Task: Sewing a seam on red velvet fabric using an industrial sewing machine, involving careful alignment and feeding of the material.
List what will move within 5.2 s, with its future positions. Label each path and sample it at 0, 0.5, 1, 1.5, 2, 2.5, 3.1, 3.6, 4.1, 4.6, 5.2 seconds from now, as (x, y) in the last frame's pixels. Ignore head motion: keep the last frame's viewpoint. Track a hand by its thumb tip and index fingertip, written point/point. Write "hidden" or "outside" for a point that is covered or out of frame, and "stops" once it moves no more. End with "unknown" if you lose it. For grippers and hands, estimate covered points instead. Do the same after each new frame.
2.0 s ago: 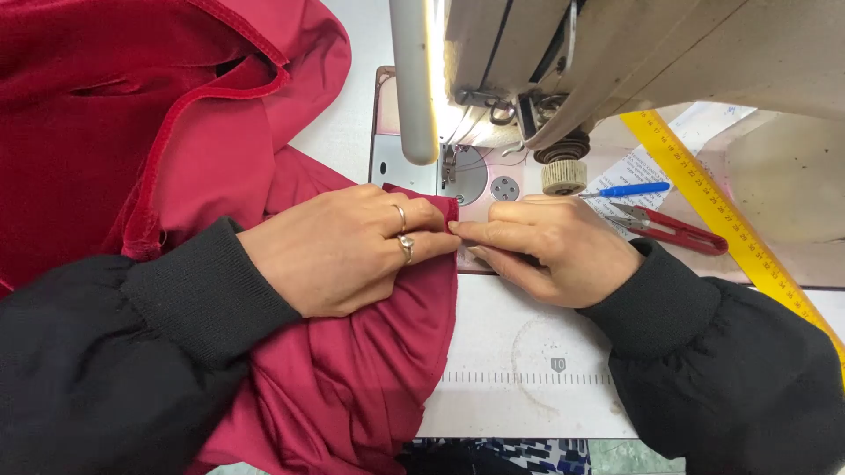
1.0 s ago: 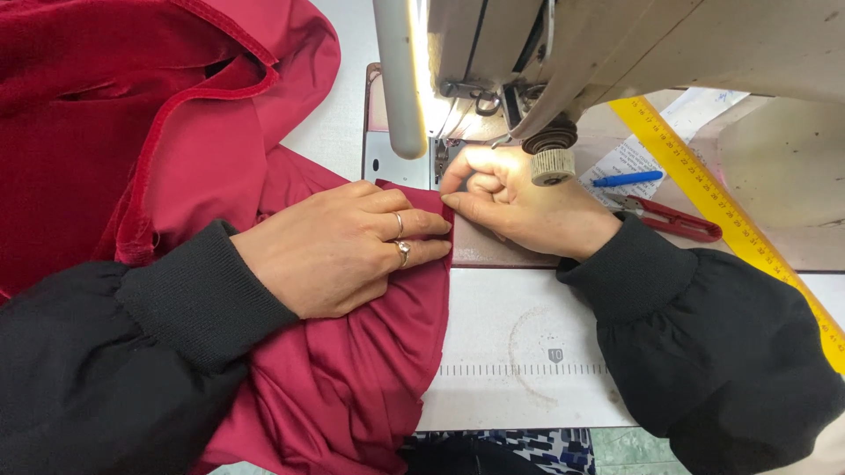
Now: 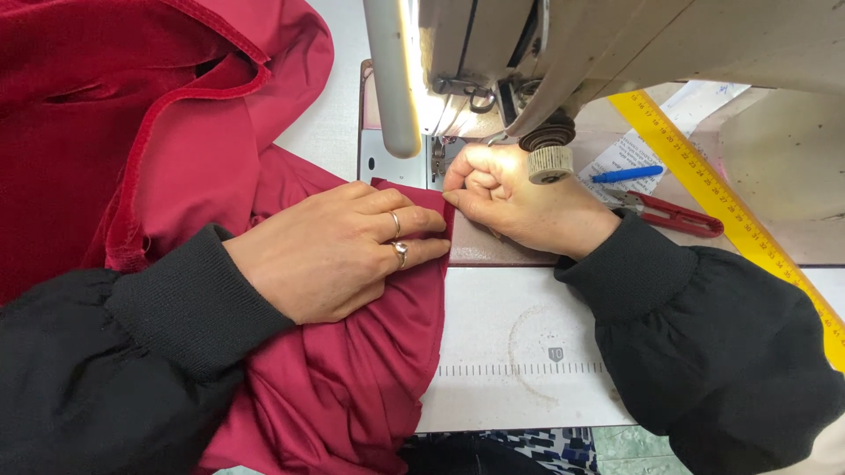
red velvet garment with lining: (230, 182) (227, 184) (226, 183) (227, 181) (229, 181) (232, 164) (234, 162) (233, 160) stops
left hand: (405, 275)/(449, 247) (390, 277)/(447, 249) (387, 278)/(446, 247) (389, 272)/(448, 243) (395, 271)/(443, 230) (402, 234)/(447, 211) (398, 236)/(447, 208) (398, 233)/(447, 208) stops
right hand: (448, 191)/(456, 205) (457, 185)/(456, 188) (487, 222)/(449, 205) (488, 219)/(453, 203) (480, 213)/(448, 191) (470, 206)/(445, 177) stops

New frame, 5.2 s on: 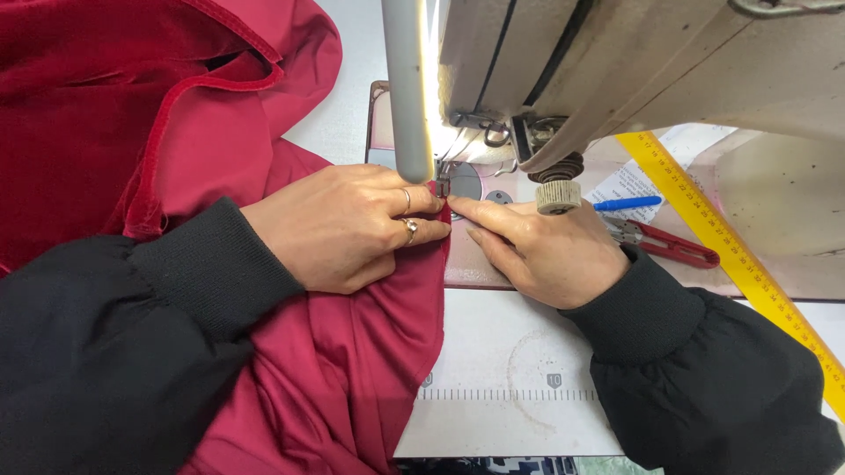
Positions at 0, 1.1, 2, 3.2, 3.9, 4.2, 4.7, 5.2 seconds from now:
left hand: (401, 249)/(456, 226) (413, 289)/(425, 255) (416, 291)/(450, 271) (419, 272)/(436, 237) (401, 290)/(449, 243) (394, 290)/(447, 245) (391, 273)/(446, 226) (403, 289)/(434, 276)
right hand: (477, 233)/(454, 201) (481, 266)/(448, 248) (474, 276)/(444, 257) (471, 280)/(447, 260) (482, 232)/(455, 204) (480, 233)/(449, 210) (484, 237)/(454, 213) (473, 280)/(441, 261)

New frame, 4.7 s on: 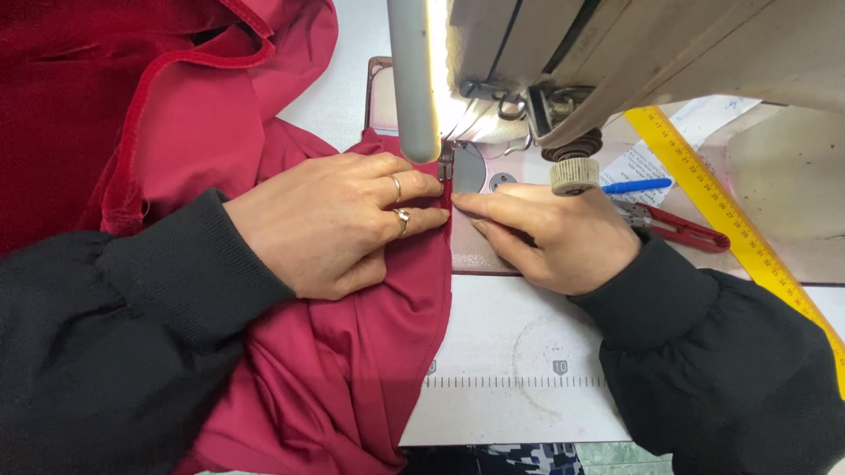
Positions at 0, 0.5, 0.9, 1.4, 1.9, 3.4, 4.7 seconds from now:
left hand: (392, 259)/(449, 210) (404, 275)/(436, 262) (407, 280)/(443, 270) (400, 259)/(423, 245) (402, 268)/(452, 235) (395, 259)/(451, 220) (410, 267)/(434, 257)
right hand: (488, 221)/(457, 196) (477, 265)/(444, 247) (474, 266)/(442, 247) (470, 269)/(451, 247) (470, 272)/(449, 250) (481, 223)/(453, 194) (470, 266)/(447, 241)

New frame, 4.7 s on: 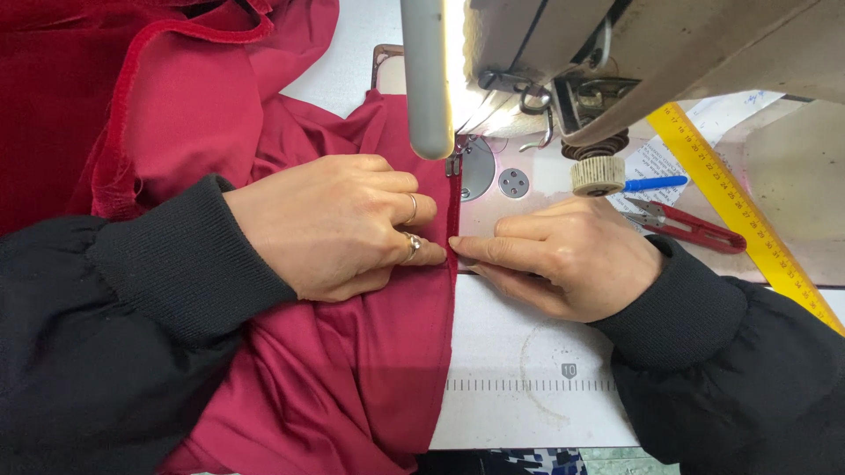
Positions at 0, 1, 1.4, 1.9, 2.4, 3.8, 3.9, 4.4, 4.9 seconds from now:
left hand: (413, 267)/(438, 256) (399, 270)/(448, 251) (409, 278)/(451, 264) (395, 266)/(443, 245) (398, 273)/(456, 232) (393, 251)/(460, 206) (395, 249)/(458, 205) (416, 265)/(445, 250) (401, 281)/(453, 263)
right hand: (476, 267)/(452, 241) (480, 268)/(453, 246) (477, 271)/(450, 246) (474, 274)/(443, 244) (475, 279)/(450, 248) (483, 221)/(456, 185) (490, 223)/(459, 193) (485, 269)/(456, 243) (482, 273)/(452, 248)

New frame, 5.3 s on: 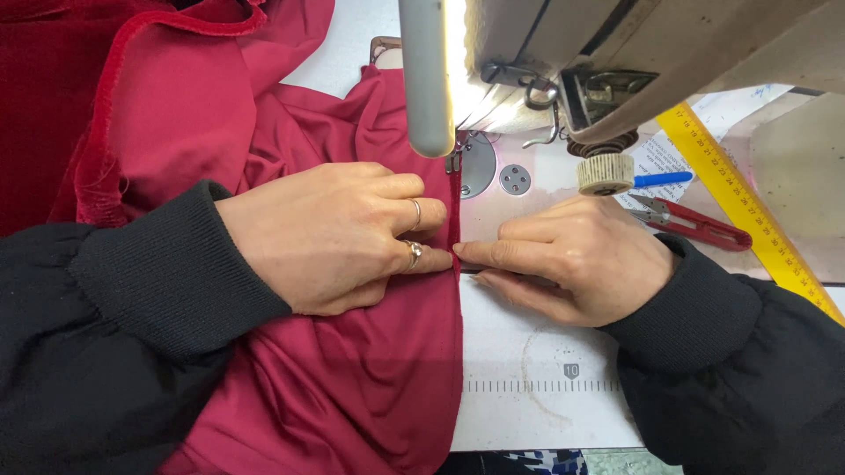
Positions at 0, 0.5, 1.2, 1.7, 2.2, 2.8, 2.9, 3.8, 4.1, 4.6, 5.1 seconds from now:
left hand: (399, 284)/(456, 259) (395, 292)/(464, 268) (400, 275)/(443, 236) (400, 277)/(455, 241) (413, 260)/(431, 243) (397, 288)/(461, 243) (396, 285)/(467, 241) (389, 255)/(458, 217) (387, 255)/(456, 214) (400, 272)/(452, 257) (410, 273)/(453, 264)
right hand: (482, 274)/(457, 248) (483, 277)/(457, 251) (482, 280)/(460, 254) (482, 289)/(458, 254) (483, 291)/(456, 256) (481, 294)/(457, 260) (483, 272)/(467, 255) (482, 228)/(453, 183) (486, 258)/(460, 235) (481, 278)/(450, 250) (478, 275)/(458, 251)

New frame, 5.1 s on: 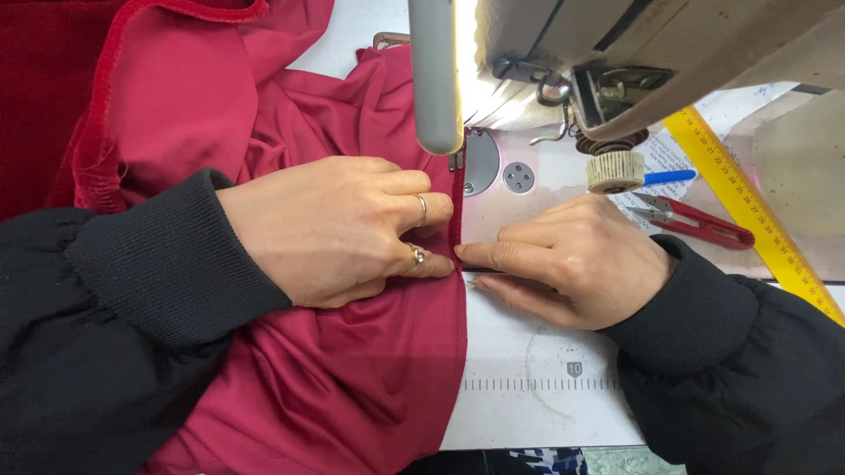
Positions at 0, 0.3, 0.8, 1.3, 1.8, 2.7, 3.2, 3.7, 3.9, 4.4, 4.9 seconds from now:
red velvet garment with lining: (234, 131) (234, 128) (236, 128) (234, 127) (235, 128) (232, 129) (235, 133) (236, 130) (235, 128) (229, 116) (215, 216)
left hand: (411, 274)/(455, 264) (407, 260)/(451, 234) (399, 272)/(458, 238) (402, 261)/(432, 237) (404, 272)/(454, 235) (398, 276)/(457, 238) (392, 287)/(459, 243) (389, 291)/(461, 261) (389, 286)/(466, 251) (386, 249)/(459, 225) (433, 380)/(452, 293)
right hand: (481, 276)/(460, 251) (479, 278)/(461, 253) (480, 278)/(463, 255) (479, 292)/(450, 260) (478, 296)/(451, 263) (478, 301)/(449, 265) (478, 304)/(451, 266) (490, 231)/(458, 202) (488, 231)/(455, 193) (494, 237)/(463, 199) (483, 278)/(460, 248)

